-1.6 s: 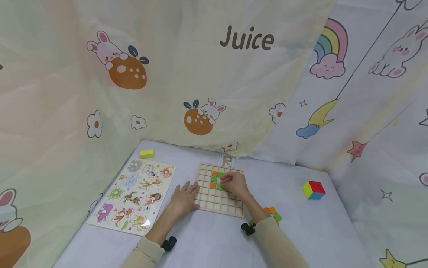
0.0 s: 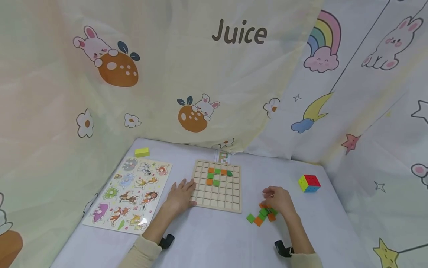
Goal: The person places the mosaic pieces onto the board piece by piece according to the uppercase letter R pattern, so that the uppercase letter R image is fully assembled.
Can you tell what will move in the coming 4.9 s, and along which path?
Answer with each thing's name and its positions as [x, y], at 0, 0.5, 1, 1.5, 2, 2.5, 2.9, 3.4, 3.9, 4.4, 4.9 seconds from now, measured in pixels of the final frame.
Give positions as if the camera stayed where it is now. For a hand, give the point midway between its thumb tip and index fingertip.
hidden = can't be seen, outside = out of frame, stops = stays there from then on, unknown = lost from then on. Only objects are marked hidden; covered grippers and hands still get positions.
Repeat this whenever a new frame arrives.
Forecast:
orange square tile: [263, 205] [262, 205] [257, 207] [248, 197] [235, 187] [225, 184] stops
right hand: [265, 199] [265, 205] [259, 205] [252, 195] [238, 183] [229, 180] [226, 180] [229, 180] [243, 184] [255, 195] [269, 210]

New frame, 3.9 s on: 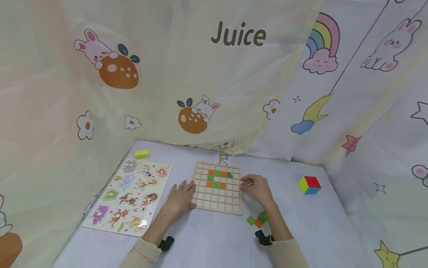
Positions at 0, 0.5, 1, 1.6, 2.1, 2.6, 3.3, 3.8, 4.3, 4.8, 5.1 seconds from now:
dark green quarter-circle tile: hidden hidden hidden [266, 213] [268, 213] [264, 211] [250, 195] [239, 189] [231, 187] stops
right hand: [242, 186] [255, 197] [269, 212] [267, 212] [270, 213] [266, 210] [252, 192] [241, 184] [234, 181] stops

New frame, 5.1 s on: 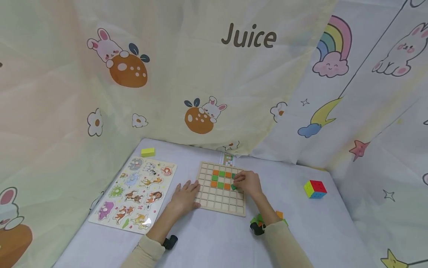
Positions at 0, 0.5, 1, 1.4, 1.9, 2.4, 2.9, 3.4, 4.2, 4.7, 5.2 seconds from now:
green square tile: [260, 217] [260, 217] [260, 217] [260, 217] [260, 217] [261, 216] [260, 210] [255, 193] [238, 181] [233, 181] [233, 181]
right hand: [236, 182] [236, 182] [237, 183] [241, 184] [252, 195] [263, 218] [263, 208] [259, 189] [241, 177] [237, 178] [238, 179]

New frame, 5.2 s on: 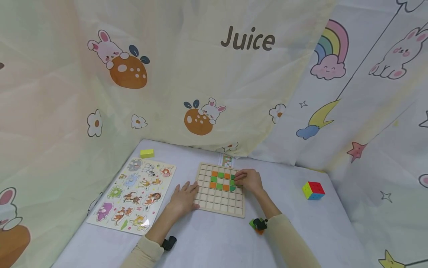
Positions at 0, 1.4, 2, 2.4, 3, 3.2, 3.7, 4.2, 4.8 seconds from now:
green square tile: [252, 223] [252, 223] [252, 222] [252, 221] [237, 201] [229, 196] [217, 192] [212, 192] [211, 192]
right hand: [237, 180] [252, 209] [252, 222] [251, 214] [238, 194] [232, 191] [220, 187] [216, 188] [215, 189]

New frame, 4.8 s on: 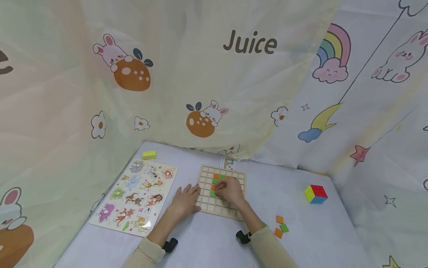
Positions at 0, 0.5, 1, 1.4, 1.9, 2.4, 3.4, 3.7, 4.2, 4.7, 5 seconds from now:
orange square tile: [261, 233] [261, 233] [261, 233] [261, 233] [261, 233] [260, 232] [249, 225] [250, 218] [240, 203] [227, 196] [221, 195]
right hand: [217, 191] [224, 189] [238, 191] [251, 201] [261, 228] [263, 235] [253, 223] [253, 213] [244, 198] [231, 191] [226, 191]

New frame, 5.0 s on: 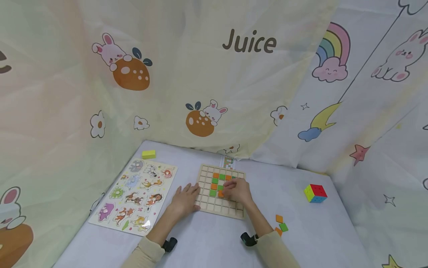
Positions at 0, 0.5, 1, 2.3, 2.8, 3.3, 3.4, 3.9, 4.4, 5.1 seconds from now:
orange square tile: [278, 232] [278, 232] [278, 232] hidden [278, 235] [265, 222] [262, 218] [245, 207] [228, 198] [213, 199]
right hand: [225, 190] [223, 192] [235, 194] [273, 231] [277, 229] [269, 216] [266, 213] [250, 201] [232, 193] [216, 194]

